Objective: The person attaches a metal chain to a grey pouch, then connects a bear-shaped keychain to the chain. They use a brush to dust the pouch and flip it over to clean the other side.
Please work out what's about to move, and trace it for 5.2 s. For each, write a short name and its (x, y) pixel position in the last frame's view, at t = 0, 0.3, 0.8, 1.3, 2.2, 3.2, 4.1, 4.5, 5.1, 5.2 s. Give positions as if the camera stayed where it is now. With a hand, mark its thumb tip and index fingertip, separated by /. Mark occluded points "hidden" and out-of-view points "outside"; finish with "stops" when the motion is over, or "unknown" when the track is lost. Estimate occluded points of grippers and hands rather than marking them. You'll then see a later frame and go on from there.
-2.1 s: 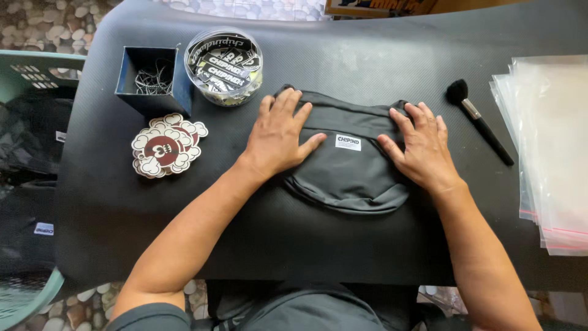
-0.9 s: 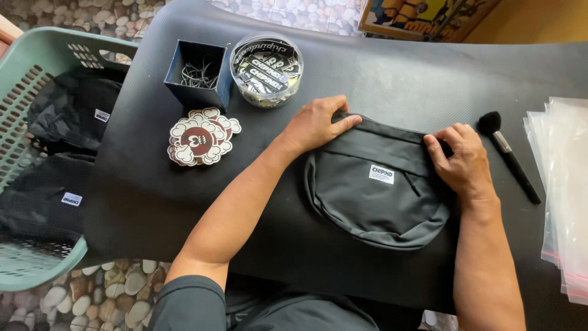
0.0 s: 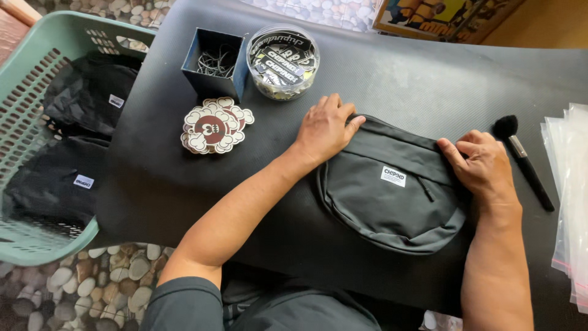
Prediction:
thin metal ball chain: hidden hidden hidden hidden hidden hidden hidden (397, 114) (456, 183) (454, 198)
left hand: (363, 122)/(350, 116) (356, 127)/(350, 120) (353, 164)/(340, 123) (349, 163)/(336, 125) (344, 165)/(333, 135) (345, 169)/(327, 132) (346, 161)/(334, 125) (338, 138)/(326, 113) (350, 141)/(332, 130) (341, 140)/(333, 133)
right hand: (443, 143)/(455, 163) (439, 148)/(457, 170) (404, 112)/(415, 108) (282, 72)/(288, 64) (227, 54)/(226, 46) (190, 29)/(187, 32) outside (400, 103)/(399, 103) (478, 169)/(482, 172) (483, 196)/(489, 200)

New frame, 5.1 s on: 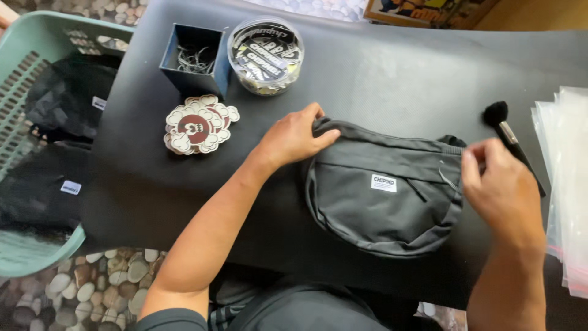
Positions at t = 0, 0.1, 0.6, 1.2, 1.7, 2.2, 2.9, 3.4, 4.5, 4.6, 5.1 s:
grey pouch with white label: (384, 188) (381, 191) (418, 180) (401, 155) (397, 134) (400, 137) stops
thin metal ball chain: (447, 173) (446, 188) (396, 103) (394, 177) (403, 158) (394, 129) (367, 133) hidden (345, 130) (344, 129) (359, 125)
left hand: (337, 134)/(319, 124) (328, 134)/(320, 127) (388, 265)/(374, 241) (337, 148)/(319, 129) (326, 163)/(319, 138) (331, 171)/(327, 138) (334, 166)/(325, 126) (328, 152)/(325, 129) (332, 135)/(324, 125) (331, 135)/(323, 124) (336, 138)/(326, 126)
right hand: (468, 158)/(472, 160) (475, 185)/(481, 189) (408, 105)/(408, 103) (399, 186)/(403, 185) (439, 148)/(437, 146) (401, 141)/(393, 133) (365, 151)/(365, 145) (367, 148)/(369, 143) (341, 149)/(350, 146) (338, 146)/(347, 147) (353, 140)/(356, 138)

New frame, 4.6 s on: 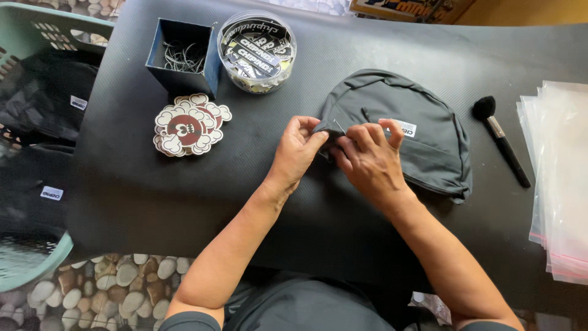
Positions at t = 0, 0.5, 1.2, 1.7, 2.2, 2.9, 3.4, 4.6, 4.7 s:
thin metal ball chain: (339, 127) (355, 123) (351, 127) (354, 124) (356, 122) (333, 144) (329, 146) stops
left hand: (325, 132)/(317, 122) (332, 136)/(320, 123) (328, 144)/(330, 137) (327, 145)/(329, 142) (320, 142)/(319, 142) (320, 145)/(317, 146) (316, 144)/(316, 142) (318, 149)/(318, 145) (319, 149)/(319, 146)
right hand: (333, 144)/(343, 145) (349, 138)/(352, 136) (351, 145)/(342, 135) (343, 141)/(342, 135) (351, 141)/(342, 127) (339, 149)/(346, 147) (337, 151)/(344, 153) (336, 152)/(338, 149) (334, 151)/(333, 147)

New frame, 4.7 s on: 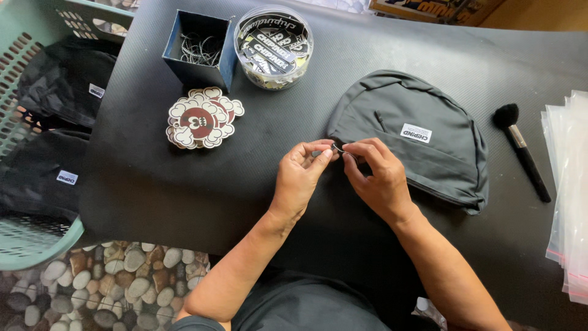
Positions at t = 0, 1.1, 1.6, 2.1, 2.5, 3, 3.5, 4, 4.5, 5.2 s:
thin metal ball chain: (338, 150) (334, 149) (334, 150) (333, 148) (338, 150) (348, 150) (327, 148) (329, 151) (333, 163) (351, 132)
left hand: (330, 150)/(330, 146) (329, 153)/(327, 149) (329, 152)/(327, 149) (326, 144)/(320, 139) (313, 137)/(312, 132) (316, 140)/(314, 133) (320, 149)/(320, 142) (323, 142)/(323, 135) (335, 121)/(335, 113) (343, 120)/(341, 109)
right hand: (346, 153)/(344, 149) (338, 153)/(341, 150) (338, 152)/(339, 149) (337, 154)/(339, 150) (356, 158)/(351, 149) (386, 143)/(378, 137) (335, 160)/(331, 147) (340, 160)/(338, 154) (344, 158)/(338, 155) (341, 143)/(340, 144)

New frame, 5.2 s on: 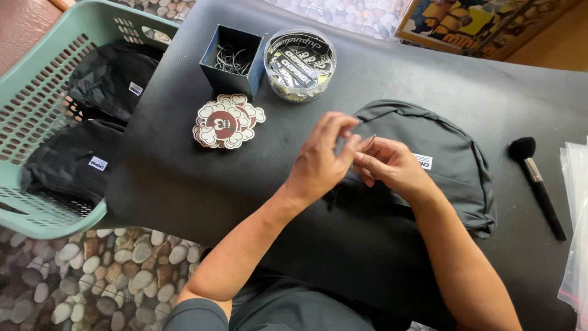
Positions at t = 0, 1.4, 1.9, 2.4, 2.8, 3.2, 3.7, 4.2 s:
thin metal ball chain: (364, 147) (351, 163) (344, 172) stops
left hand: (357, 135)/(356, 124) (348, 168)/(350, 160) (336, 154)/(335, 146) (286, 79)/(282, 69) (285, 60)/(290, 68) (286, 46)/(291, 35) (229, 53)/(215, 56) (219, 123)/(199, 109)
right hand: (354, 157)/(353, 158) (360, 149)/(354, 134) (362, 147)/(357, 133) (360, 150)/(357, 136) (360, 151)/(355, 137) stops

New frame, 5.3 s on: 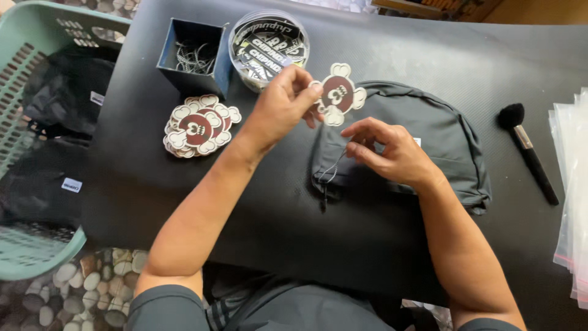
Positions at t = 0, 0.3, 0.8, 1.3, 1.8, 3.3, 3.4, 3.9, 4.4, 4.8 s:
brown and white bear-shaped keychain: (337, 94) (342, 98) (337, 96) (341, 93) (345, 98) (357, 104) (358, 105) (357, 109) stops
left hand: (321, 84)/(315, 84) (326, 95)/(322, 98) (322, 94)/(318, 97) (326, 95)/(321, 99) (332, 99)/(323, 105) (340, 113)/(341, 103) (341, 115)/(342, 104) (340, 120)/(341, 109) (342, 121)/(344, 111) (341, 123)/(343, 113)
right hand: (348, 148)/(344, 137) (348, 149)/(347, 140) (352, 142)/(349, 135) (351, 140)/(353, 129) (352, 139)/(366, 128) (346, 135)/(351, 127) (348, 135)/(351, 127) (347, 135)/(362, 120) (345, 133)/(364, 122) (345, 134)/(368, 129)

